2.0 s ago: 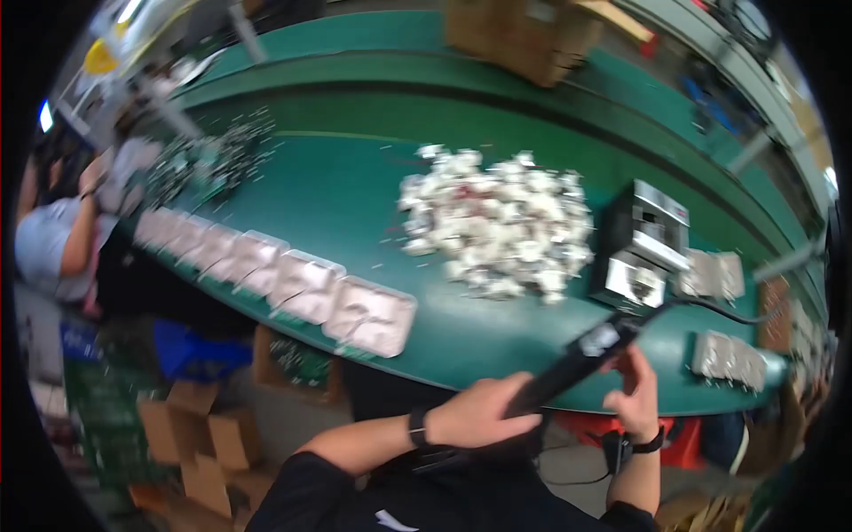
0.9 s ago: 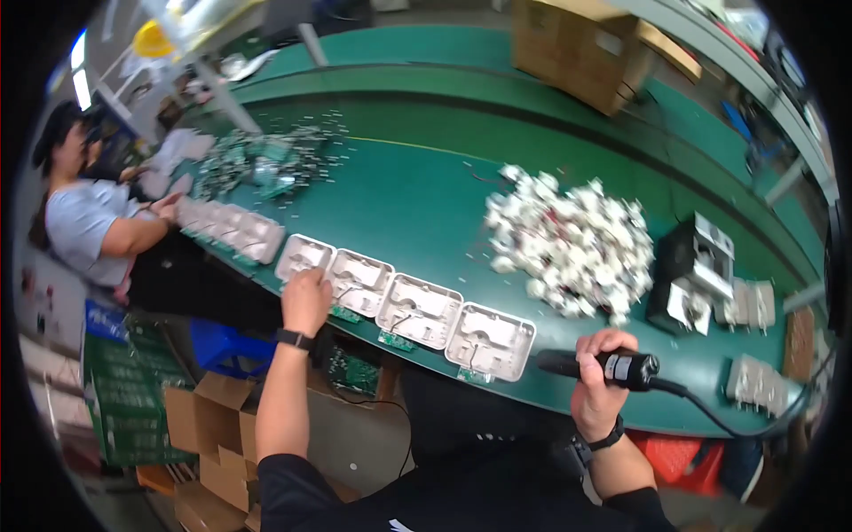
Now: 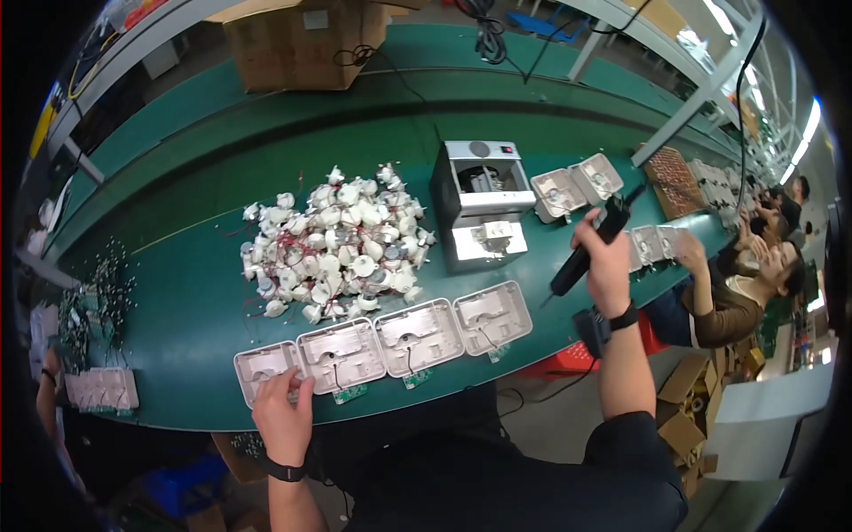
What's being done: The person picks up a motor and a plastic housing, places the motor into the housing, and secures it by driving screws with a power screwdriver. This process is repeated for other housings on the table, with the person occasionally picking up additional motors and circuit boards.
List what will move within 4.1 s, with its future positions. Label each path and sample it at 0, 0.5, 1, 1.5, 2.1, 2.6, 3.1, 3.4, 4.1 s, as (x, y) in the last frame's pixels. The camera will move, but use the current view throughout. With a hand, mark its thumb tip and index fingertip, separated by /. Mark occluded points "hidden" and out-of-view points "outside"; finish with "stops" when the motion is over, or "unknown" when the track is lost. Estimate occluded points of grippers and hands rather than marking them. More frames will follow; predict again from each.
black corded power screwdriver: (591, 246) (565, 236) (538, 240) stops
small white and silver motor: hidden hidden hidden (413, 283) (402, 257) (398, 269) (404, 355) (421, 348) (495, 316)
small white and silver motor: hidden hidden hidden hidden hidden (359, 292) (279, 331) stops
small white and silver motor: hidden hidden hidden hidden (283, 286) (330, 346) (377, 345) (384, 341) (231, 320)
left hand: (304, 383)/(293, 374) (290, 321)/(277, 298) (277, 310)/(267, 292) (261, 287)/(269, 284) (305, 301)/(295, 287) (312, 312)/(346, 293) (384, 353)/(390, 326) (403, 353)/(394, 325) (252, 323)/(245, 318)
right hand: (577, 228)/(586, 219) (547, 206)/(555, 184) (431, 295)/(441, 271) (412, 303)/(426, 270) (406, 248)/(399, 254) (410, 276)/(401, 247) (411, 373)/(406, 340) (419, 358)/(422, 329) (512, 327)/(502, 310)

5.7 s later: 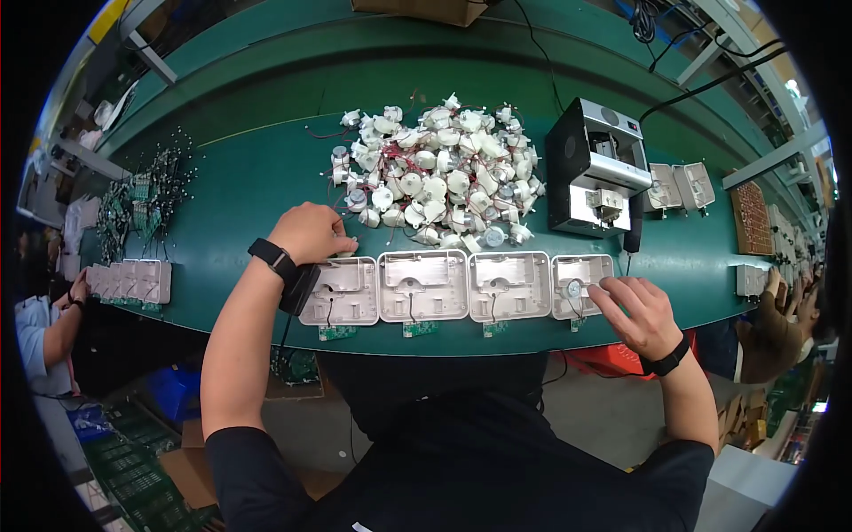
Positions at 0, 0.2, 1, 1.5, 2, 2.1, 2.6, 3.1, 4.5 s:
small white and silver motor: hidden (337, 246) (449, 325) (464, 342) (472, 347) (470, 356) (504, 284) (496, 287) hidden
small white and silver motor: hidden hidden (427, 352) (457, 373) (464, 373) (460, 376) (439, 363) (433, 371) (423, 297)
small white and silver motor: hidden hidden (408, 370) (443, 371) (449, 367) (447, 370) (410, 362) (396, 372) (338, 387)
left hand: (350, 245)/(336, 236) (341, 237)/(334, 237) (408, 326)/(430, 319) (454, 335)/(475, 334) (463, 331)/(479, 338) (460, 338)/(474, 342) (439, 369)/(450, 344) (426, 383)/(433, 344) (347, 386)/(339, 361)
right hand: (612, 304)/(594, 284) (568, 311)/(562, 290) (446, 343)/(441, 306) (474, 352)/(472, 323) (482, 346)/(476, 320) (484, 348)/(477, 325) (528, 295)/(515, 277) (510, 306)/(493, 288) (408, 319)/(399, 304)

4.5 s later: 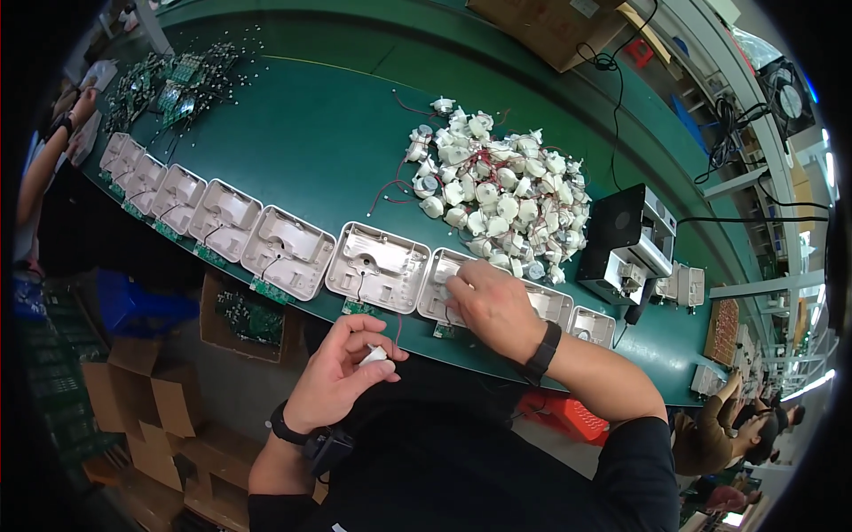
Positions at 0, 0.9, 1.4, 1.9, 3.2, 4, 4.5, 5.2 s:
black corded power screwdriver: (642, 298) (642, 298) (642, 298) (642, 298) (720, 296) (716, 307) (719, 261) (686, 331)
white plastic housing with circuit board: (591, 329) (591, 329) (591, 329) (591, 329) (591, 329) (613, 322) (630, 322) (630, 322)
white plastic housing with circuit board: (378, 267) (378, 267) (378, 267) (378, 267) (396, 258) (395, 254) stops
small white and silver motor: (582, 328) (582, 328) (582, 328) (582, 328) (582, 328) (604, 323) (620, 322) (620, 322)
small white and silver motor: hidden (529, 310) (529, 310) (529, 310) (529, 310) (542, 304) (551, 303) (551, 303)
small white and silver motor: (374, 359) (428, 365) (411, 338) (389, 260) (418, 257) stops
left hand: (387, 361)/(384, 329) (429, 383)/(427, 346) (414, 352)/(416, 319) (378, 271)/(396, 250) (402, 273)/(423, 245) (414, 242)/(393, 218) (414, 241)/(391, 214) (424, 245)/(403, 217)
right hand: (456, 305)/(456, 288) (444, 320)/(443, 334) (445, 360)/(439, 340) (648, 309)/(649, 292) (727, 272)/(726, 269) (730, 289)/(725, 291) (722, 245)/(719, 242) (691, 316)/(694, 311)

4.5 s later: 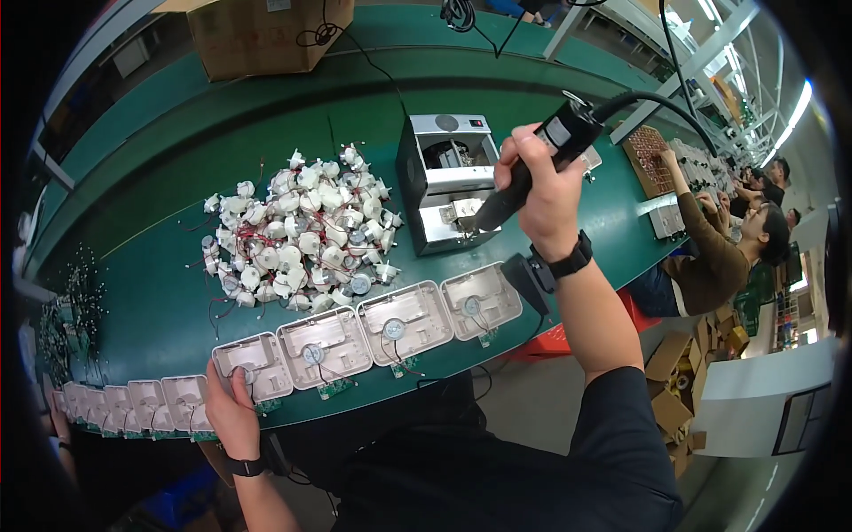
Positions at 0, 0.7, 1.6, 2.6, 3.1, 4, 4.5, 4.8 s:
black corded power screwdriver: (535, 162) (574, 259) (618, 228) (546, 257) (574, 214) (491, 293) (536, 235) (516, 247)
white plastic housing with circuit board: (481, 301) (481, 301) (481, 301) (481, 301) (517, 270) (497, 271) (514, 272) (520, 281)
white plastic housing with circuit board: (405, 322) (405, 322) (405, 322) (405, 322) (456, 301) (446, 305) (467, 302) (474, 300)
white plastic housing with circuit board: (324, 347) (324, 347) (324, 347) (324, 347) (376, 331) (376, 331) (395, 331) (405, 328)
white plastic housing with circuit board: (253, 370) (254, 364) (276, 358) (278, 358) (295, 358) (301, 354) (317, 353) (330, 351)
small white and silver motor: (471, 306) (471, 306) (471, 306) (498, 285) (510, 275) hidden hidden hidden
small white and silver motor: (393, 329) (393, 329) (393, 329) (393, 329) (445, 307) (439, 310) (458, 306) (467, 304)
small white and silver motor: (311, 354) (311, 354) (311, 354) (311, 354) (364, 337) (367, 336) (385, 334) (396, 332)
small white and silver motor: (245, 375) (252, 369) (273, 364) (273, 363) (288, 364) (290, 361) (307, 362) (318, 359)
left hand: (234, 371)/(212, 359) (246, 365)/(223, 352) (266, 360)/(243, 350) (266, 361)/(253, 350) (283, 362)/(261, 350) (286, 359)/(269, 342) (302, 361)/(278, 344) (315, 356)/(291, 339)
right hand: (526, 137)/(523, 133) (554, 248)/(557, 237) (574, 206)/(574, 202) (537, 239)/(541, 229) (548, 178)/(550, 169) (495, 276)/(501, 260) (531, 185)/(531, 172) (523, 194)/(525, 181)

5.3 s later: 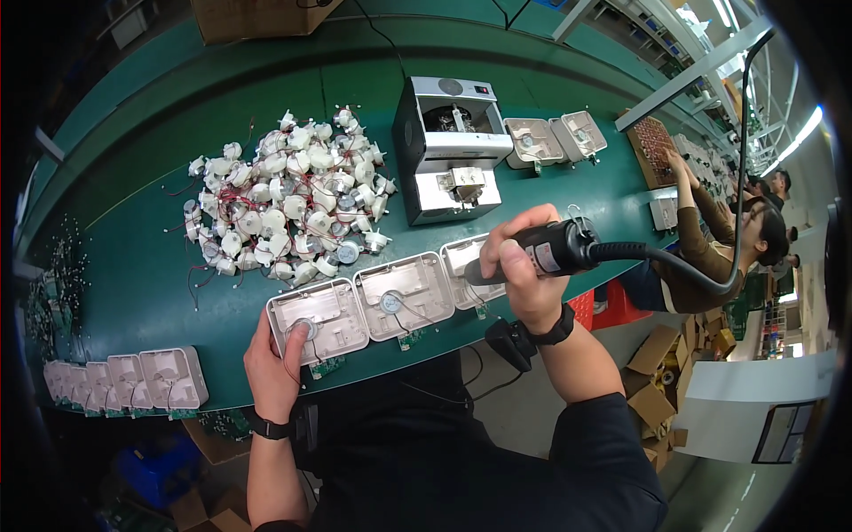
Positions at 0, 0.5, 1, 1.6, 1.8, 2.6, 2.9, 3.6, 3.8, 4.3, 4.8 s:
black corded power screwdriver: (532, 254) (567, 206) (547, 239) (501, 264) (554, 224) (535, 261) (522, 265) (562, 178) (562, 153) (505, 278) (485, 284)
white plastic housing with circuit board: hidden hidden hidden (553, 237) (560, 236) (583, 231) (583, 236) (597, 235) (597, 236) (590, 229) (595, 229)
white plastic housing with circuit board: (474, 271) (493, 265) (494, 264) (499, 269) (500, 271) hidden hidden hidden hidden (558, 227) (556, 245)
white plastic housing with circuit board: (403, 295) (418, 294) (428, 289) (424, 290) (441, 284) (472, 277) (472, 282) (493, 263) (491, 267) (469, 256) hidden
white plastic housing with circuit board: (318, 322) (331, 319) (348, 312) (348, 312) (359, 312) (396, 303) (398, 306) (421, 288) stops
small white and silver motor: (390, 302) (404, 300) (416, 295) (417, 294) (431, 289) hidden hidden (487, 266) (495, 265) stops
small white and silver motor: (304, 329) (317, 327) (335, 319) (335, 319) (347, 321) (385, 310) (386, 312) (411, 293) stops
left hand: (300, 326)/(280, 304) (316, 326)/(286, 302) (335, 319)/(300, 289) (337, 318)/(301, 289) (351, 322)/(313, 294) (392, 310)/(350, 282) (392, 313)/(350, 284) (414, 293)/(373, 266) stops
right hand: (501, 248)/(513, 226) (543, 187)/(545, 174) (529, 219)/(530, 203) (473, 261)/(480, 237) (514, 215)/(514, 196) (505, 259)/(513, 236) (493, 259)/(503, 239) (550, 144)/(546, 145) (560, 119)/(552, 121) (488, 281)/(489, 245) (453, 289)/(463, 254)

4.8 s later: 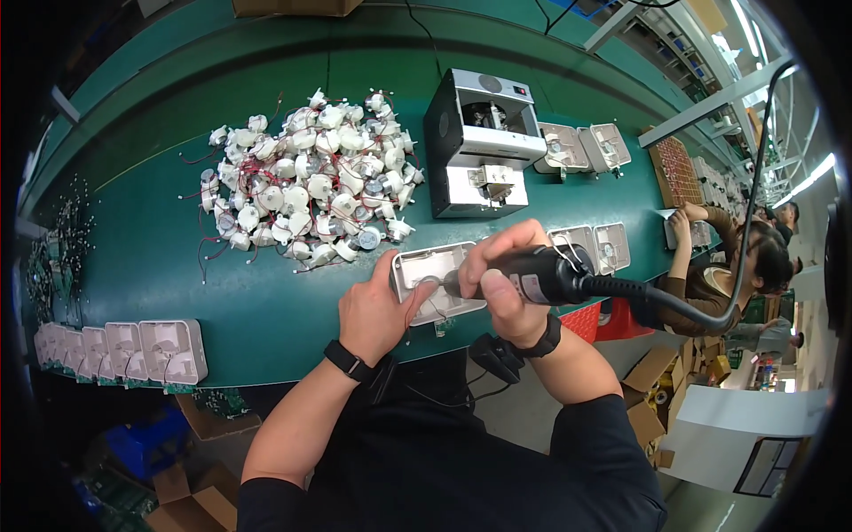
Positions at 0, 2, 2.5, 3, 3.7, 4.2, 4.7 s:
black corded power screwdriver: (519, 278) (382, 339) (365, 323) (410, 283) (375, 276) (384, 270) (397, 273)
white plastic housing with circuit board: (572, 250) (572, 250) (572, 250) (572, 250) (572, 250) (572, 250) (581, 235)
white plastic housing with circuit board: hidden (528, 261) (528, 261) (528, 261) (616, 217) (654, 225) (667, 224)
white plastic housing with circuit board: (439, 282) (447, 273) (447, 273) (458, 254) (518, 229) (598, 229) (612, 226)
small white and silver motor: (515, 264) (515, 264) (515, 264) (515, 264) (607, 220) (649, 229) (664, 226)
small white and silver motor: (430, 286) (434, 278) (434, 278) (447, 259) (509, 237) (595, 232) (607, 229)
left hand: (432, 287)/(395, 256) (414, 405)/(405, 374) (389, 376)/(388, 361) (422, 349)/(423, 335) (402, 343)/(401, 323) (407, 348)/(406, 327) (419, 347)/(417, 326)
right hand: (488, 280)/(499, 246) (406, 383)/(404, 348) (463, 344)/(470, 324) (482, 304)/(492, 285) (589, 240)/(596, 249) (635, 235)/(641, 241) (562, 260)/(596, 237)

